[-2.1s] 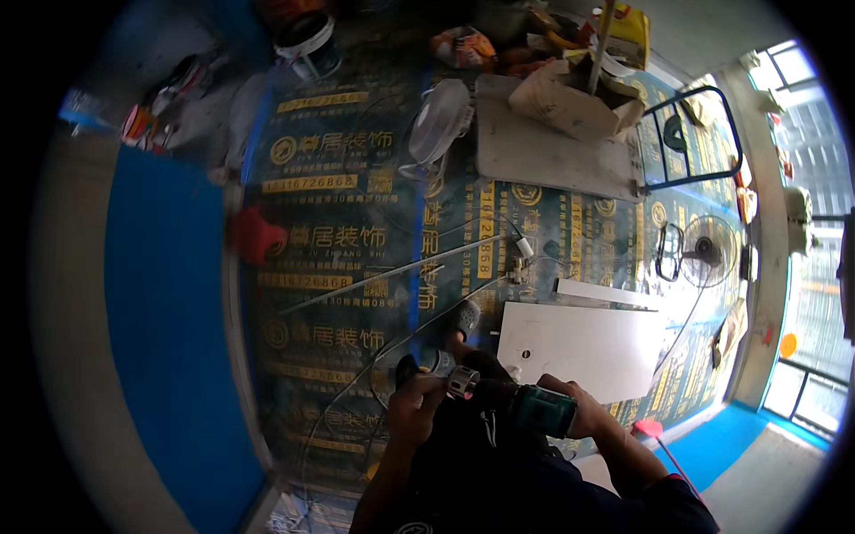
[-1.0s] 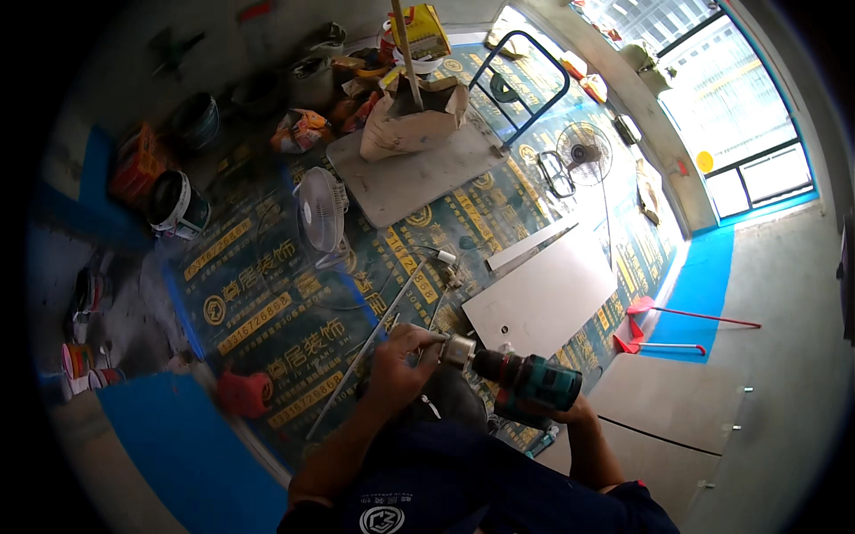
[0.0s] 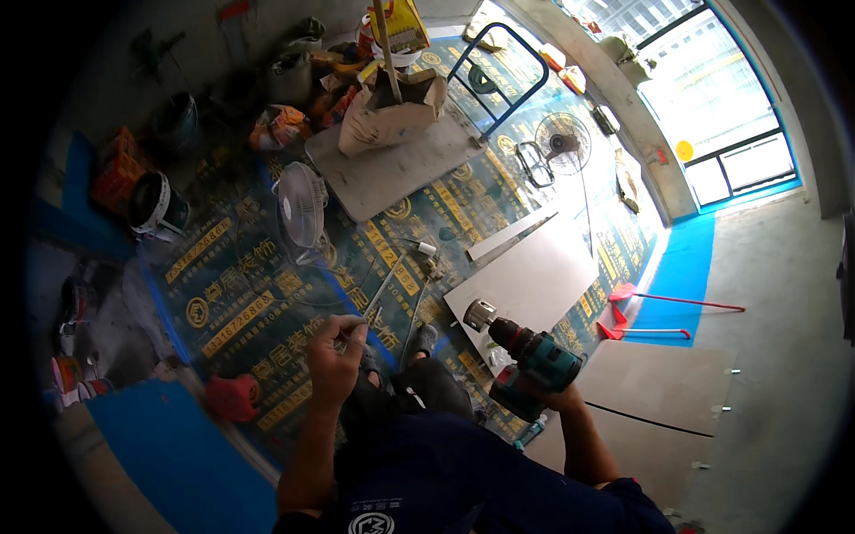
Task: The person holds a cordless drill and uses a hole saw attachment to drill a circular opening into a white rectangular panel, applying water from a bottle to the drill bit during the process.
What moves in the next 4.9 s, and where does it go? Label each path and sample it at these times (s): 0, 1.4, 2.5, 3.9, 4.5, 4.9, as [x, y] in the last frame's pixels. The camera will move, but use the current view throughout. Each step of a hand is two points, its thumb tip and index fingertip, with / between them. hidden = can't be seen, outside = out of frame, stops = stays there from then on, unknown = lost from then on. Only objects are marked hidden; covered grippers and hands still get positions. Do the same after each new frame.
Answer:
teal cordless drill with hole saw: [537, 354] [556, 368] [498, 388] [472, 398] [456, 399] [470, 404]
thin metal pin: [366, 324] [455, 343] hidden hidden hidden hidden
left hand: [361, 329]/[361, 324] [467, 359]/[467, 329] [416, 363]/[425, 345] [391, 354]/[411, 354] [397, 384]/[385, 345] [411, 390]/[405, 361]
right hand: [519, 383]/[520, 363] [537, 370]/[544, 349] [516, 413]/[510, 394] [487, 420]/[475, 387] [472, 425]/[474, 412] [476, 431]/[479, 418]

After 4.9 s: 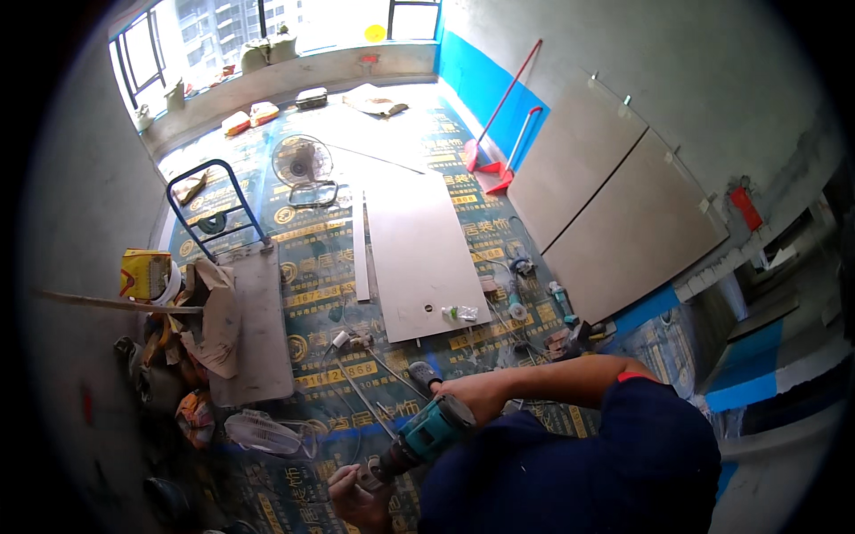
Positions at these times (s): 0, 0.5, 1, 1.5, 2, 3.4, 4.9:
teal cordless drill with hole saw: [425, 434] [422, 446] [437, 409] [423, 368] [431, 364] [439, 390] [465, 402]
thin metal pin: hidden hidden hidden [347, 437] hidden hidden [374, 471]
left hand: [382, 479]/[354, 473] [345, 503]/[355, 483] [360, 464]/[353, 452] [372, 449]/[341, 419] [375, 432]/[355, 419] [382, 445]/[377, 428] [372, 471]/[373, 462]
right hand: [458, 436]/[448, 428] [458, 445]/[446, 438] [463, 425]/[438, 414] [468, 392]/[439, 375] [463, 372]/[444, 361] [466, 385]/[444, 395] [479, 406]/[449, 400]

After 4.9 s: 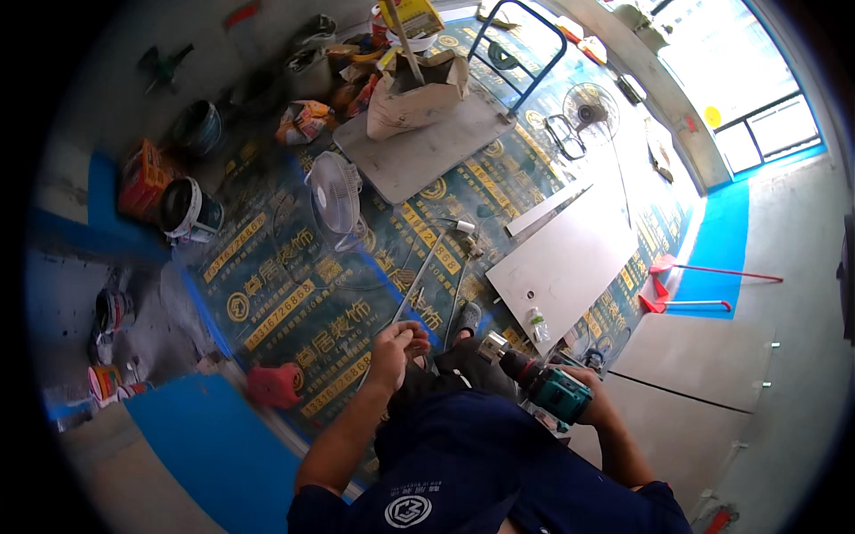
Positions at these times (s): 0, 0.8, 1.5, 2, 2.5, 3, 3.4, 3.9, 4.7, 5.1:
teal cordless drill with hole saw: [550, 387] [550, 409] [581, 361] [572, 344] [509, 264] [492, 232] [467, 203] [453, 203] [462, 209] [472, 220]
clear plastic water bottle with green label: [538, 324] [538, 324] [538, 324] [538, 324] [538, 324] [538, 324] [538, 324] [538, 324] [541, 297] [532, 256]
small gray tile offcut: hidden hidden hidden hidden hidden hidden hidden hidden [550, 284] [537, 245]
left hand: [410, 329]/[419, 325] [334, 360]/[336, 354] [433, 284]/[426, 278] [471, 189]/[466, 187] [541, 112]/[541, 117] [578, 153]/[576, 161] [570, 272]/[568, 282] [539, 337]/[525, 343] [553, 283]/[549, 299] [544, 246]/[539, 259]
right hand: [553, 401]/[544, 373] [530, 417]/[531, 422] [573, 368]/[572, 375] [564, 339]/[559, 349] [506, 239]/[499, 239] [500, 214]/[491, 210] [484, 193]/[468, 191] [467, 203]/[459, 203] [480, 209]/[474, 211] [491, 218]/[485, 222]

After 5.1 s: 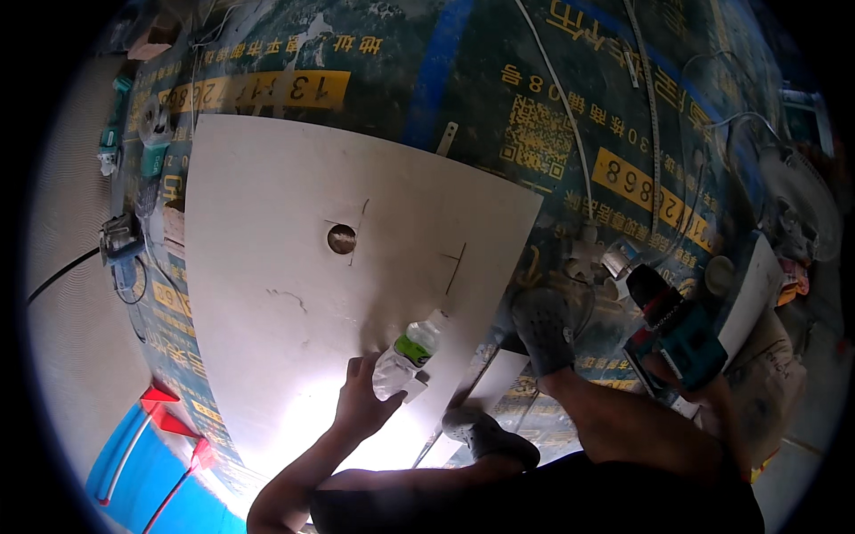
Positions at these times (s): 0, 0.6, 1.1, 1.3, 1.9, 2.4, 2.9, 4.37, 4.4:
teal cordless drill with hole saw: [679, 336] [629, 357] [636, 361] [634, 361] [629, 358] [620, 358] [624, 353] [562, 355] [561, 356]
clear plastic water bottle with green label: [407, 355] [399, 363] [392, 364] [392, 364] [403, 364] [408, 360] [406, 351] stops
left hand: [398, 397]/[379, 357] [403, 409]/[372, 372] [407, 408]/[364, 362] [419, 412]/[345, 393] [436, 391]/[379, 387] [437, 399]/[379, 403] [420, 414]/[366, 415] [234, 346]/[232, 360] [237, 345]/[235, 359]
right hand: [625, 376]/[628, 353] [615, 391]/[614, 353] [620, 392]/[621, 360] [616, 391]/[619, 365] [582, 389]/[584, 364] [577, 393]/[578, 368] [583, 390]/[584, 367] [569, 399]/[569, 341] [566, 401]/[567, 343]

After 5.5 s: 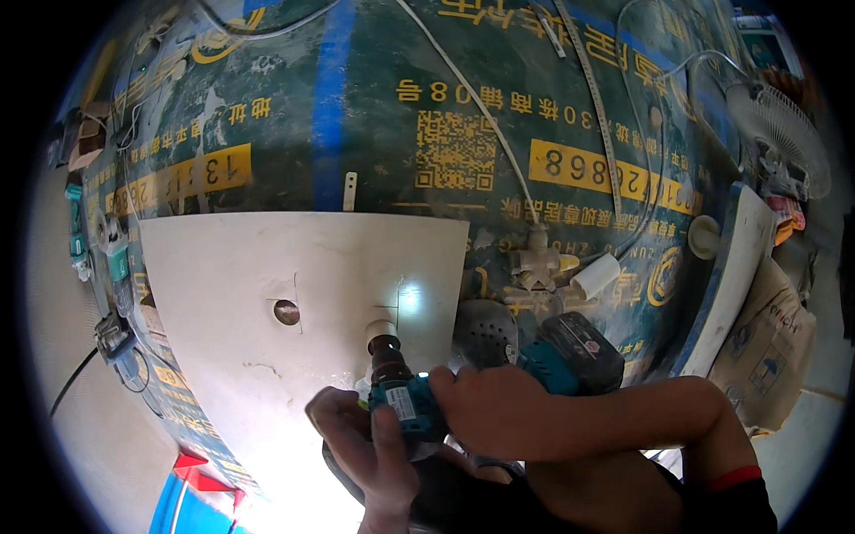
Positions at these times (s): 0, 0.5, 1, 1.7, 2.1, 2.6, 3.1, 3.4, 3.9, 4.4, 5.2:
teal cordless drill with hole saw: [403, 398] [395, 382] [391, 378] stops
left hand: [389, 416]/[354, 398] [359, 399]/[351, 395] [359, 394]/[352, 392] [355, 393]/[348, 390] [357, 389]/[347, 388] [356, 386]/[348, 389] [356, 385]/[347, 386] [355, 385]/[348, 386] [355, 392]/[350, 391] [356, 388]/[349, 389] [360, 380]/[338, 389]
right hand: [457, 428]/[459, 387] [438, 417]/[446, 382] [431, 421]/[443, 380] [435, 417]/[442, 378] [433, 416]/[442, 378] [432, 414]/[441, 377] [432, 413]/[441, 378] [435, 406]/[441, 378] [436, 412]/[443, 381] [430, 421]/[441, 379] [436, 410]/[443, 378]

